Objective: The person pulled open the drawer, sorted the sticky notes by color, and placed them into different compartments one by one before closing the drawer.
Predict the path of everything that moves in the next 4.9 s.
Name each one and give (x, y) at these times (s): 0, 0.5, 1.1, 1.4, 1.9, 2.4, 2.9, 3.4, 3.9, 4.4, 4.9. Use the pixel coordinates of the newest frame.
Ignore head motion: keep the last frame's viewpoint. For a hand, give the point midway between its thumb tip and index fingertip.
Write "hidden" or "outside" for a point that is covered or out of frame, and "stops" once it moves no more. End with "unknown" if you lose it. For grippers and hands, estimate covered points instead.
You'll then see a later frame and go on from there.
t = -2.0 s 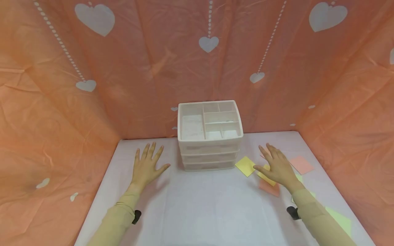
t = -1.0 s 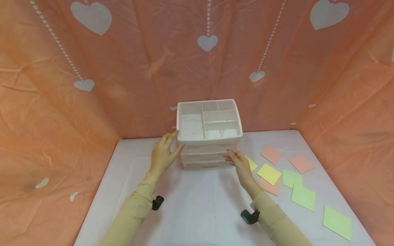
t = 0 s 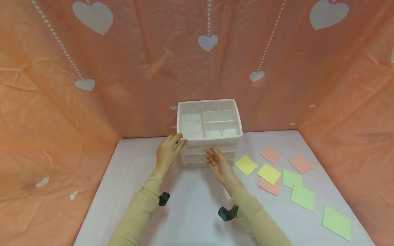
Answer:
clear plastic drawer with dividers: (210, 146) (210, 148) (210, 150) (210, 153) (210, 156) (211, 158) (211, 162) stops
right hand: (211, 149) (211, 151) (211, 155) (212, 157) (213, 163) (214, 170) (215, 176) (216, 178) (216, 177) (216, 177) (218, 180)

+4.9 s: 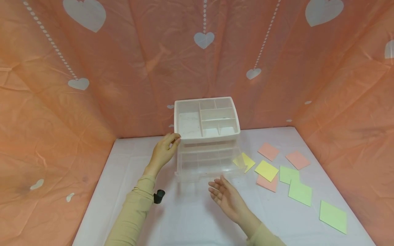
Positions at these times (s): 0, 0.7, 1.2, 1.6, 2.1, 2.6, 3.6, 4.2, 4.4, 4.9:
yellow sticky note pad: (267, 170) (267, 170) (267, 170) (267, 170) (266, 170) (267, 172) (270, 172) (271, 169) (271, 168) (271, 160)
right hand: (216, 179) (236, 184) (260, 171) (269, 169) (270, 171) (271, 172) (278, 173) (280, 171) (278, 168) (279, 161)

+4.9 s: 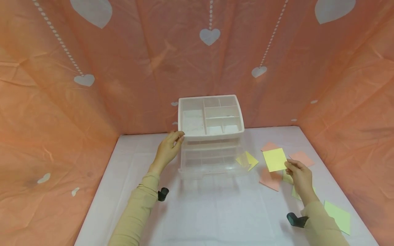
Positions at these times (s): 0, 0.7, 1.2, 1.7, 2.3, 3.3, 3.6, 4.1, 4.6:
yellow sticky note pad: (275, 159) (270, 153) (261, 148) (244, 146) (219, 146) (199, 157) stops
right hand: (284, 161) (279, 154) (270, 147) (253, 143) (228, 142) (206, 151) (206, 152) (206, 153) (206, 149)

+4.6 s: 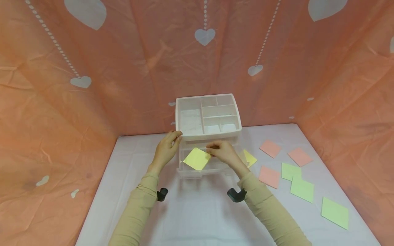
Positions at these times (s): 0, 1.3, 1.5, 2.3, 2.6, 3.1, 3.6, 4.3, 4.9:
yellow sticky note pad: (248, 159) (248, 159) (248, 159) (248, 159) (245, 159) (247, 159) (249, 160) (255, 160) (262, 154)
right hand: (204, 149) (252, 137) (252, 144) (249, 163) (250, 164) (251, 165) (256, 161) (265, 159) (271, 153)

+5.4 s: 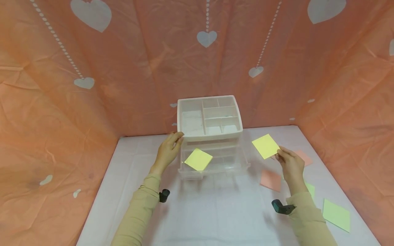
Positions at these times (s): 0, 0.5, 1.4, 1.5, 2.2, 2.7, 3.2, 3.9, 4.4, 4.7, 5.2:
yellow sticky note pad: (266, 146) (258, 142) (221, 149) (219, 150) (216, 155) (216, 156) (216, 157) (214, 153) stops
right hand: (276, 148) (269, 143) (231, 144) (228, 145) (224, 150) (225, 153) (225, 151) (220, 153) (218, 175) (214, 179) (214, 175)

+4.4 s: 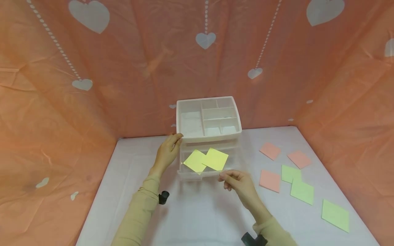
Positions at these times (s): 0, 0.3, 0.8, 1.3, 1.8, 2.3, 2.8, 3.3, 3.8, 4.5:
clear plastic drawer with dividers: (211, 163) (211, 163) (211, 162) (211, 159) (210, 150) (209, 145) stops
right hand: (217, 177) (213, 181) (213, 176) (210, 170) (211, 154) (211, 148) (211, 146) (212, 153) (211, 153) (211, 160)

